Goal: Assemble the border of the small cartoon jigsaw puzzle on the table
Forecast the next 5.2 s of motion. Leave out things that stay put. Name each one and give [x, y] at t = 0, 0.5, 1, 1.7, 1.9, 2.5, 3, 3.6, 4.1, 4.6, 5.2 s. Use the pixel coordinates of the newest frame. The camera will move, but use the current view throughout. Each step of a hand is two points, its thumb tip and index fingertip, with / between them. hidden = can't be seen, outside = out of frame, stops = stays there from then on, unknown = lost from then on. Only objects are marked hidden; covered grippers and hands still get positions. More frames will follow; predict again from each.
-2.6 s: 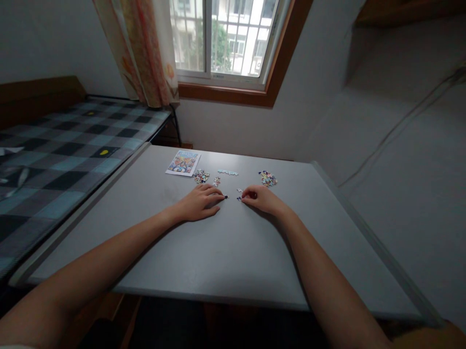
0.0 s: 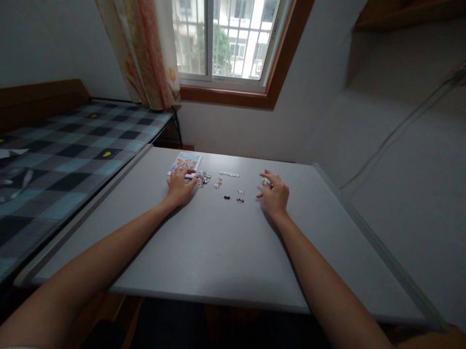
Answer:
blue and white puzzle piece: hidden hidden hidden hidden hidden hidden hidden hidden [215, 185] [222, 192] [222, 194]
left hand: [195, 178]/[194, 174] [195, 179]/[195, 175] [192, 181]/[192, 174] [197, 183]/[196, 174] [193, 181]/[195, 170] [197, 182]/[195, 174] [197, 181]/[196, 175] [193, 177]/[192, 177] [211, 187]/[214, 185] [215, 196]/[221, 193] [219, 199]/[222, 192]

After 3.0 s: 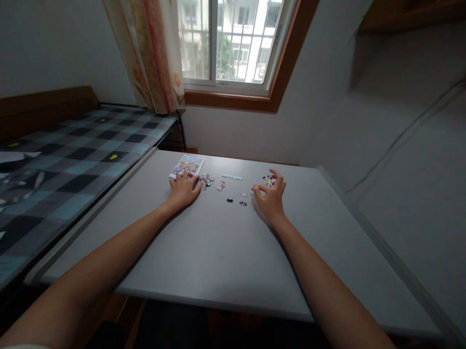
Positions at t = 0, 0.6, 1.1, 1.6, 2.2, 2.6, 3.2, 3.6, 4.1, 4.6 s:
blue and white puzzle piece: hidden hidden [218, 188] [225, 195] [225, 197] [225, 198] [224, 196] stops
left hand: [201, 184]/[199, 177] [197, 180]/[196, 180] [214, 190]/[217, 188] [218, 199]/[224, 196] [222, 202]/[225, 195] [221, 202]/[225, 197] [220, 200]/[223, 194] stops
right hand: [256, 186]/[253, 190] [254, 186]/[251, 192] [235, 195]/[229, 192] [230, 197]/[227, 201] stops

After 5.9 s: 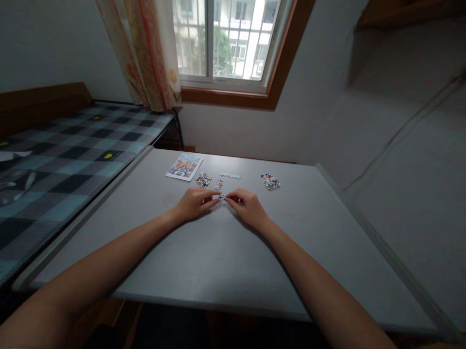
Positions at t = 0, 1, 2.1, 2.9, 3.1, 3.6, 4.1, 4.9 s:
left hand: [218, 201]/[221, 196] [219, 202]/[221, 196] [200, 186]/[194, 180] [219, 203]/[223, 195] stops
right hand: [227, 200]/[225, 201] [228, 200]/[226, 202] [236, 195]/[234, 198] [230, 200]/[228, 202] stops

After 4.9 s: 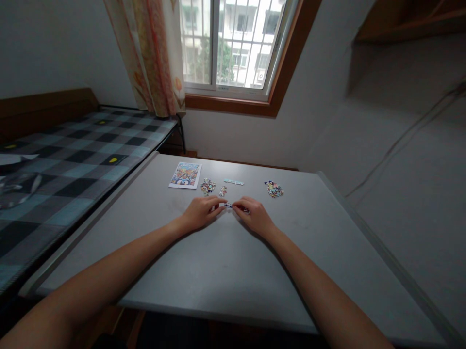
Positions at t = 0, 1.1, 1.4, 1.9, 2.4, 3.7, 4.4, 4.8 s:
blue and white puzzle piece: [226, 206] [219, 196] stops
left hand: [223, 208]/[226, 204] [216, 198]/[217, 193] [216, 198]/[217, 193] [216, 199]/[218, 195] [214, 201]/[215, 199] [219, 204]/[218, 204] stops
right hand: [234, 208]/[232, 210] [234, 208]/[232, 210] [234, 208]/[232, 210] [234, 208]/[231, 210] [234, 208]/[232, 211] [225, 199]/[225, 202] [225, 198]/[226, 199] [226, 195]/[226, 196]

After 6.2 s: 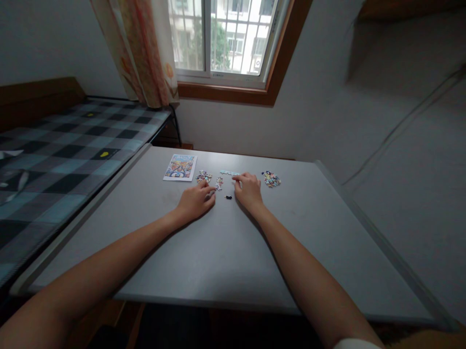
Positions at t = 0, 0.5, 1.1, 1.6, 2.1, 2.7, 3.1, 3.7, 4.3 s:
left hand: [214, 196]/[215, 190] [216, 199]/[216, 192] [216, 199]/[218, 190] [217, 200]/[220, 191] [220, 204]/[226, 195] [223, 208]/[229, 200] [205, 188]/[201, 194] [206, 191]/[201, 196] [207, 190]/[206, 183]
right hand: [236, 182]/[231, 180] [224, 190]/[218, 188] [257, 175]/[250, 173] [248, 182]/[241, 180] stops

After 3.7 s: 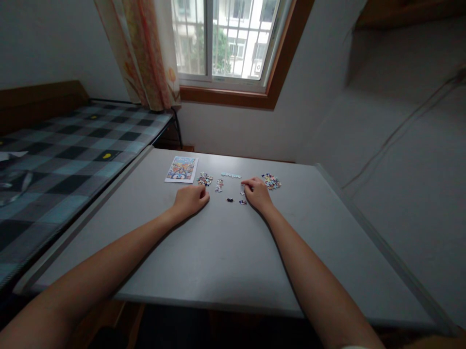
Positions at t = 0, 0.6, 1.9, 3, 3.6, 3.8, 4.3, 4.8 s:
left hand: [207, 193]/[202, 198] [207, 192]/[207, 185] [207, 192]/[207, 184] [207, 191]/[206, 188] [206, 191]/[206, 188] [206, 191]/[206, 189] [208, 193]/[208, 191] [208, 193]/[211, 192]

